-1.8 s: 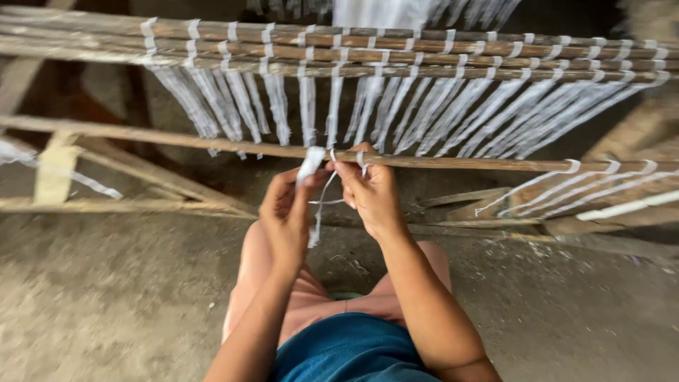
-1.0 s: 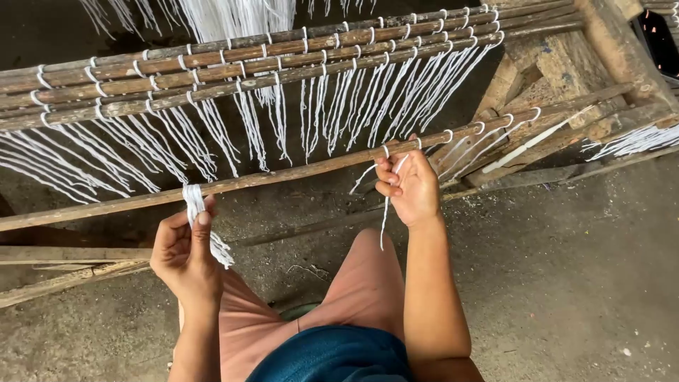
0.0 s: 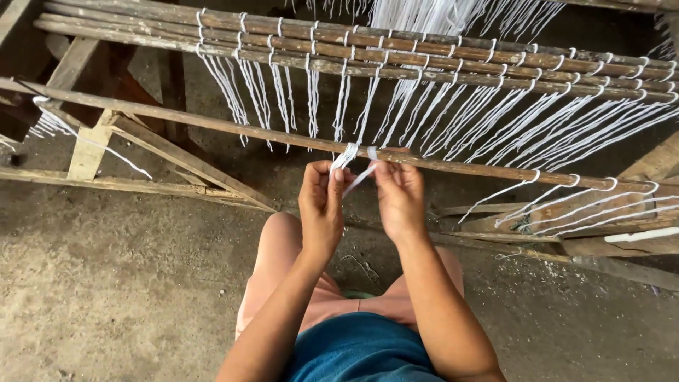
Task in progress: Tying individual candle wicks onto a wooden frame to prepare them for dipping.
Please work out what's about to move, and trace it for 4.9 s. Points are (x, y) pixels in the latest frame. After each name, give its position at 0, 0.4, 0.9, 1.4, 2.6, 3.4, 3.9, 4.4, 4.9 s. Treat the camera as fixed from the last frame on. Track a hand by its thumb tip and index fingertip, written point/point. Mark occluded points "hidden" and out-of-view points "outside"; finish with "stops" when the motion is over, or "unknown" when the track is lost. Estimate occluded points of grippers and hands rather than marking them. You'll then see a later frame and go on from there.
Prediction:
bundle of white wicks: (343, 161) (346, 165) (344, 162) (342, 165) (341, 157) (340, 160) (339, 159) (304, 153) (303, 155)
left hand: (337, 171)/(340, 170) (357, 179)/(351, 173) (345, 175)/(349, 178) (339, 172)/(350, 175) (340, 165)/(344, 162) (344, 169)/(348, 166) (328, 169)/(337, 168) (294, 158)/(301, 158) (304, 163)/(307, 161)
right hand: (379, 164)/(381, 155) (373, 169)/(375, 165) (394, 165)/(378, 168) (489, 178)/(451, 191) (363, 166)/(360, 162) (407, 159)/(369, 173) (336, 248)/(334, 259) (320, 157)/(317, 156) (320, 153)/(321, 153)

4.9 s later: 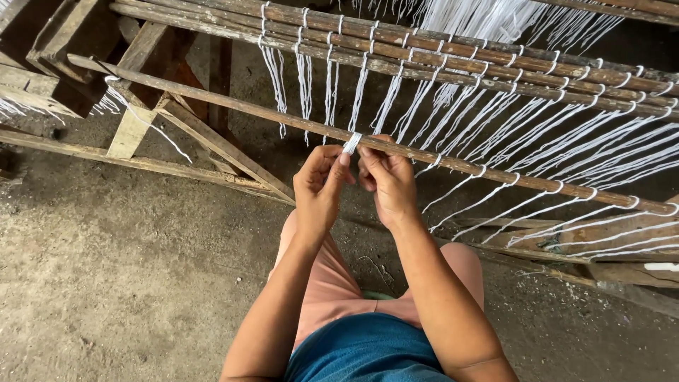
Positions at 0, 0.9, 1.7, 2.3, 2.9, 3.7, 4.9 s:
bundle of white wicks: (349, 146) (319, 148) (306, 143) (314, 144) (310, 145) (275, 120) (239, 114)
left hand: (349, 154)/(352, 153) (317, 161)/(322, 159) (300, 149)/(303, 149) (315, 157)/(317, 159) (302, 157)/(304, 154) (260, 124)/(264, 122) (222, 121)/(228, 121)
right hand: (364, 147)/(364, 147) (320, 152)/(323, 148) (351, 148)/(353, 146) (398, 150)/(358, 159) (336, 257)/(341, 258) (326, 155)/(311, 162) (291, 140)/(277, 141)

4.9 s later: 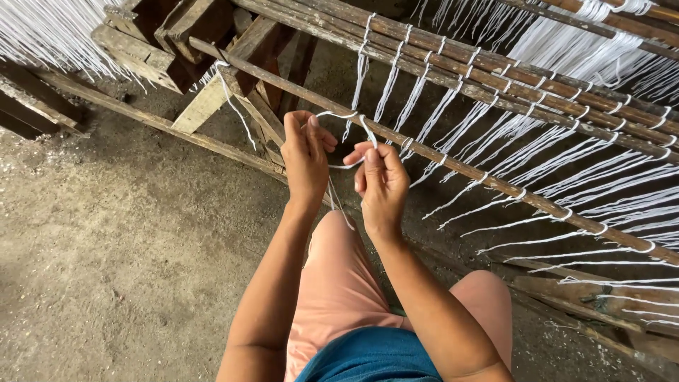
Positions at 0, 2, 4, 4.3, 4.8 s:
brown wooden rod: (446, 161) (516, 153) (497, 119) stops
thin wooden rod with a red mark: hidden (666, 21) (471, 143) (456, 164) (474, 168)
thick bundle of white wicks: hidden (569, 24) (512, 200) (469, 195) (447, 194)
left hand: (311, 119)/(315, 120) (296, 74)/(302, 66) (542, 205)/(547, 210) (491, 192)/(490, 208) (497, 207)/(491, 219)
right hand: (372, 150)/(357, 148) outside (657, 227)/(648, 202) (640, 241)/(637, 229) (664, 235)/(652, 223)

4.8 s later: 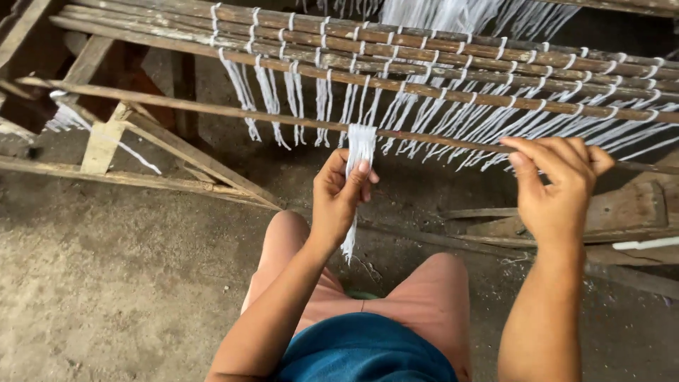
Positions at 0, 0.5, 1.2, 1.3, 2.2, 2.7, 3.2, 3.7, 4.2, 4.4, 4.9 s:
thin wooden rod with a red mark: (387, 134) (397, 157) (386, 149) stops
thick bundle of white wicks: (359, 164) (339, 171) (359, 169) (358, 165) (352, 159) (305, 154) (304, 156) (350, 153) stops
single white wick: hidden hidden (393, 182) (409, 160) (405, 175) (549, 230) (602, 220) (623, 212) stops
left hand: (365, 163)/(368, 176) (396, 165)/(387, 163) (369, 181)/(375, 182) (361, 171)/(371, 176) (359, 161)/(364, 160) (348, 162)/(348, 152) (348, 166)/(347, 155) (351, 164)/(357, 163) (349, 165)/(355, 164) (349, 163)/(356, 163) (352, 167)/(358, 168)
right hand: (511, 150)/(503, 142) (497, 164)/(495, 148) (401, 176)/(393, 168) (391, 165)/(390, 156) (400, 152)/(377, 156) (611, 187)/(606, 197) outside/(648, 206) (394, 185)/(389, 184) (402, 148)/(400, 144) (378, 162)/(380, 140) (386, 150)/(383, 149)

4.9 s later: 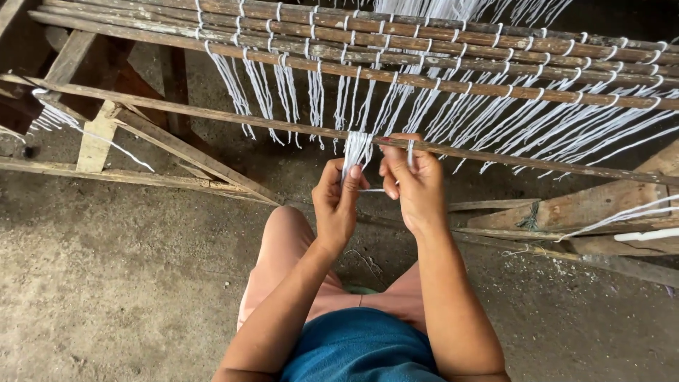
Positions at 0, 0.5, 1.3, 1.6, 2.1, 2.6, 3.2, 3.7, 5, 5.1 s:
thick bundle of white wicks: (356, 154) (335, 151) (300, 149) (299, 150) (301, 153) (300, 151) (300, 152) (300, 151) (320, 145) (320, 145)
left hand: (355, 167)/(362, 169) (342, 163)/(348, 163) (313, 155)/(316, 150) (313, 157)/(315, 153) (318, 161)/(321, 160) (317, 161)/(320, 161) (316, 164)/(317, 161) (315, 162)/(318, 160) (426, 213)/(430, 201) (490, 240)/(508, 242)
right hand: (390, 149)/(387, 148) (461, 162)/(454, 150) (627, 187)/(619, 195) (564, 206)/(525, 208) (574, 241)/(613, 204) (616, 217)/outside (625, 218)/outside (670, 229)/outside (648, 236)/(662, 217) (623, 220)/(643, 202)

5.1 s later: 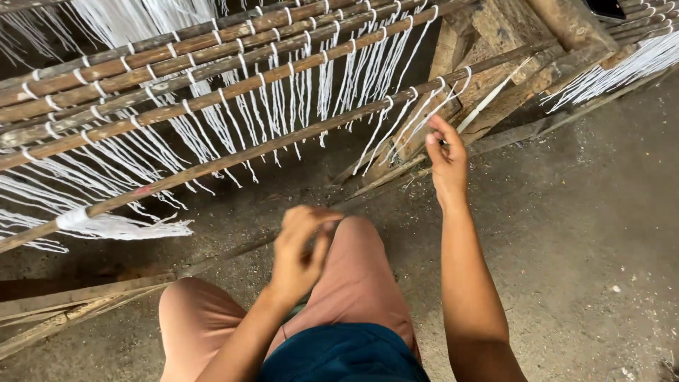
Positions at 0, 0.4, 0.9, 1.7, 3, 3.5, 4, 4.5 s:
thick bundle of white wicks: (119, 226) (119, 226) (119, 226) (119, 226) (119, 226) (139, 216) (146, 214) (140, 210)
single white wick: (440, 106) (452, 104) (449, 109) (438, 113) (438, 121) stops
left hand: (329, 224)/(342, 218) (421, 157)/(418, 133) (423, 151)/(425, 150) (419, 160)/(415, 163) (412, 181)/(401, 179) (125, 236)/(90, 224) (112, 234)/(114, 223) (120, 229)/(118, 222)
right hand: (429, 136)/(433, 115) (414, 138)/(413, 134) (421, 151)/(418, 154) (417, 164)/(415, 160) (424, 154)/(397, 158) (225, 224)/(214, 218) (139, 205)/(136, 196) (131, 232)/(123, 214)

